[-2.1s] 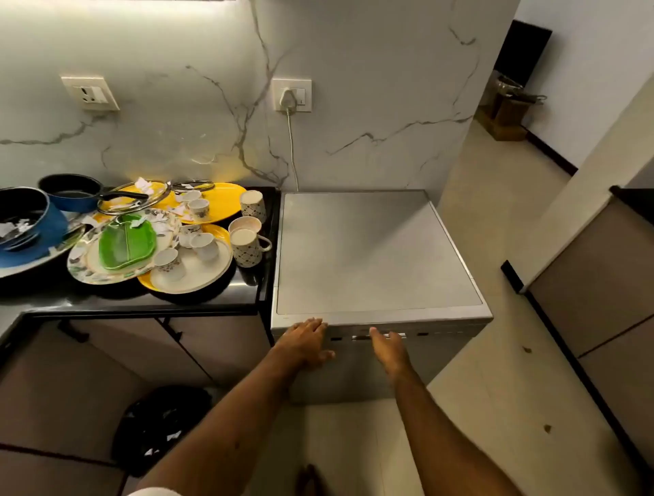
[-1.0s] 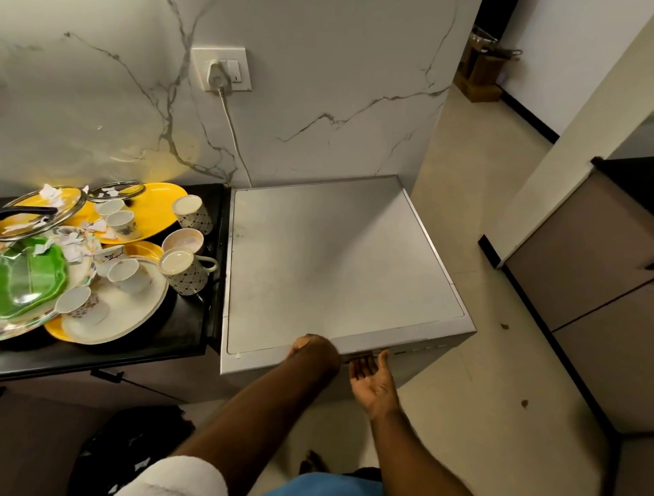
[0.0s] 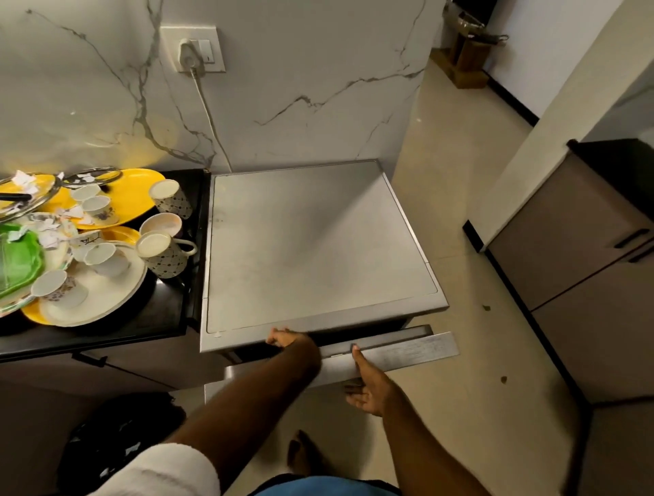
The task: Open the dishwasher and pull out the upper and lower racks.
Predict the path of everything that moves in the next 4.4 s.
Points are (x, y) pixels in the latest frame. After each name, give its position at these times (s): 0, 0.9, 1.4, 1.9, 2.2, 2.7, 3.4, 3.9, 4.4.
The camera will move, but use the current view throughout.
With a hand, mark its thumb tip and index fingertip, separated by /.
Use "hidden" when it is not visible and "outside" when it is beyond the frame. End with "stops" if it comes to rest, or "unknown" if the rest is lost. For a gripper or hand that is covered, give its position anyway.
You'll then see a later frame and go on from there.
silver dishwasher door: (337, 366) (335, 389) (343, 453) (343, 466) (342, 462) (340, 452) stops
left hand: (296, 365)/(291, 339) (279, 446)/(275, 410) outside outside outside outside (304, 480)/(299, 435) (309, 371)/(302, 334) (302, 394)/(310, 358)
right hand: (352, 346)/(353, 371) (366, 401)/(364, 390) (376, 481)/(384, 479) outside/(371, 485) outside outside (333, 470)/(352, 416) (339, 359)/(347, 326) (359, 380)/(356, 352)

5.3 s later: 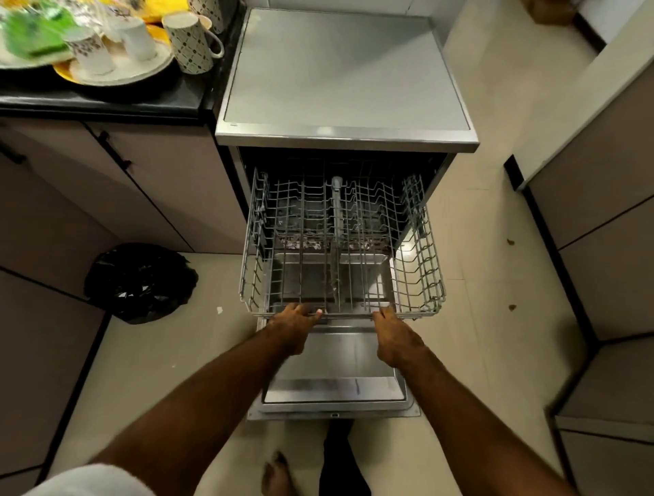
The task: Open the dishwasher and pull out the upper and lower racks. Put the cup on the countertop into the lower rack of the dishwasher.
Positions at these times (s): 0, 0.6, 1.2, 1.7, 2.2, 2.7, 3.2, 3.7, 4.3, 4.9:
left hand: (292, 344)/(321, 310) (306, 355)/(331, 302) (272, 248)/(239, 170) (83, 216)/(19, 128) outside outside (87, 43)/outside (126, 19)/outside (167, 31)/(170, 4) (170, 32)/(175, 10)
right hand: (387, 348)/(376, 314) (382, 359)/(384, 312) (311, 227)/(333, 172) (101, 177)/(141, 116) outside (10, 79)/(70, 37) (96, 19)/outside (122, 8)/outside outside (141, 9)/outside

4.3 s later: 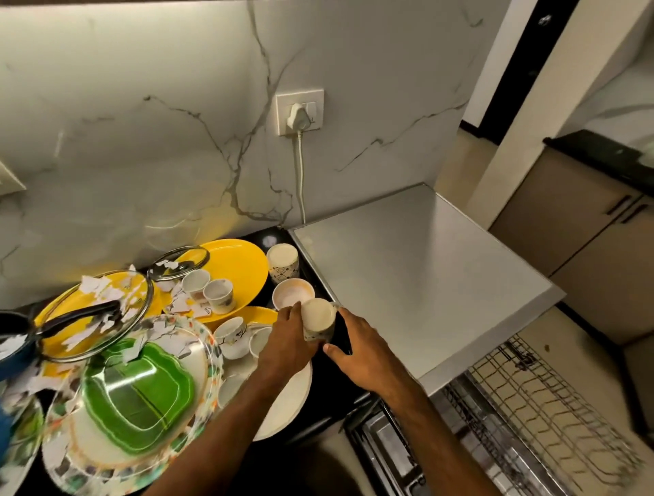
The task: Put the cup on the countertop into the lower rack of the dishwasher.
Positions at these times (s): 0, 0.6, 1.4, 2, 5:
cream patterned mug: (318, 319) (321, 322) (335, 342) (410, 346) (424, 410)
left hand: (326, 341)/(296, 302) (327, 340)/(304, 305) (311, 345)/(314, 336) (404, 356)/(393, 333) (415, 401)/(416, 363)
right hand: (325, 344)/(338, 301) (318, 346)/(335, 302) (324, 362)/(342, 312) (397, 361)/(417, 318) (433, 405)/(421, 396)

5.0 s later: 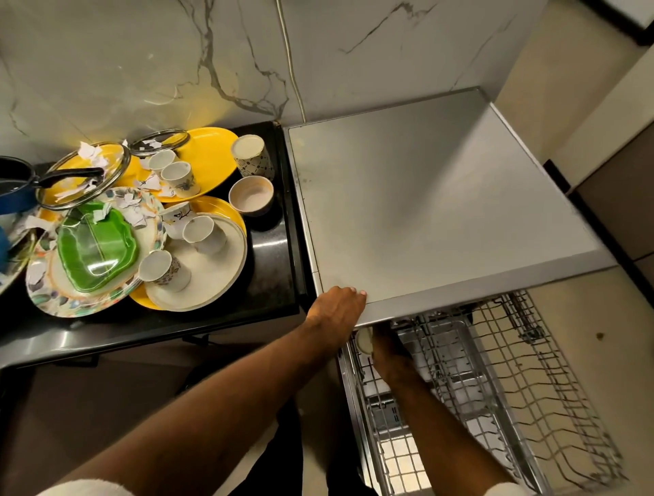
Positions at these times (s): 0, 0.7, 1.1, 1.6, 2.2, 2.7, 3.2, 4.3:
cream patterned mug: (251, 156) (251, 156) (251, 156) (251, 156) (251, 156) (253, 152) (254, 141) (408, 334)
left hand: (341, 326)/(359, 291) (333, 338)/(348, 303) (272, 300)/(274, 273) (261, 247)/(264, 231) (266, 182)/(249, 150) (262, 168)/(232, 136) (266, 152)/(241, 127) (396, 317)/(402, 302)
right hand: (376, 339)/(372, 328) (341, 333)/(341, 325) (290, 305)/(292, 299) (262, 272)/(266, 268) (257, 227)/(275, 202) (253, 213)/(272, 188) (261, 203)/(285, 173) (374, 353)/(431, 313)

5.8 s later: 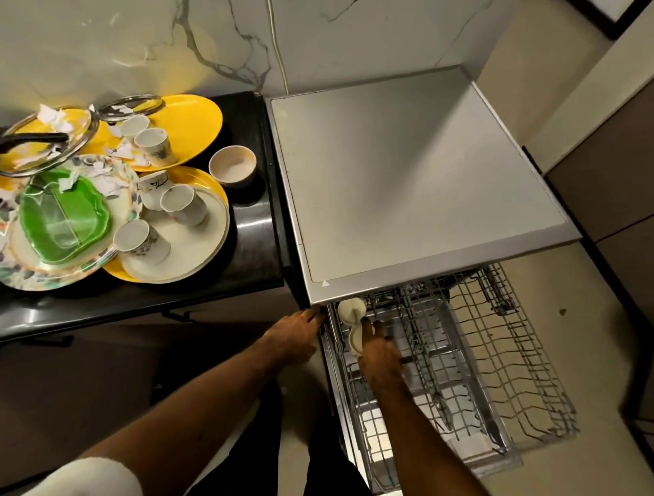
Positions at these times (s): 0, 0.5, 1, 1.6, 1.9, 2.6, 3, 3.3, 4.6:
small bowl with blue pattern: (233, 166) (233, 166) (233, 166) (233, 166) (233, 166) (233, 166) (233, 166) (233, 166) (362, 256)
left hand: (314, 347)/(323, 311) (316, 349)/(327, 312) (325, 346)/(335, 316) (335, 347)/(342, 312) (308, 328)/(310, 285) (191, 266)/(191, 233) (196, 234)/(204, 217) (237, 215)/(246, 201) (371, 216)/(360, 248)
right hand: (364, 357)/(365, 324) (364, 361)/(357, 318) (362, 355)/(367, 323) (359, 336)/(364, 318) (333, 316)/(338, 299) (205, 263)/(217, 240) (190, 238)/(209, 219) (218, 231)/(234, 215) (331, 262)/(385, 245)

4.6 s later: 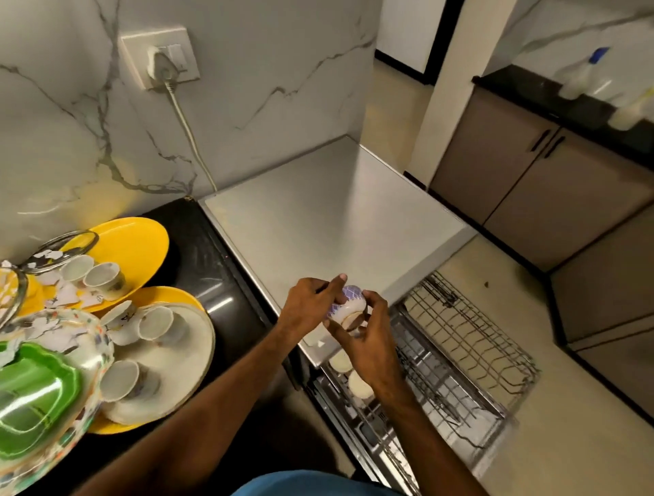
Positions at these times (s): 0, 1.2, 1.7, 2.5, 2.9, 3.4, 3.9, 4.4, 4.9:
small bowl with blue pattern: (347, 308) (390, 408) (376, 413) (382, 411) stops
small white floral cup: (127, 381) (127, 381) (127, 381) (127, 381) (127, 381) (127, 381) (127, 381) (121, 377) (199, 342)
left hand: (344, 274)/(344, 302) (371, 391)/(360, 377) (370, 389)/(357, 371) (372, 393)/(367, 371) (381, 382)/(377, 353) (329, 358)/(319, 328) (195, 367)/(177, 350) (147, 384)/(151, 381) (190, 352)/(190, 312)
right hand: (328, 323)/(361, 292) (391, 427)/(390, 388) (390, 449)/(387, 418) (390, 423)/(385, 395) (393, 391)/(396, 354) (342, 350)/(349, 308) (235, 364)/(238, 317) (174, 371)/(180, 326) (219, 311)/(200, 332)

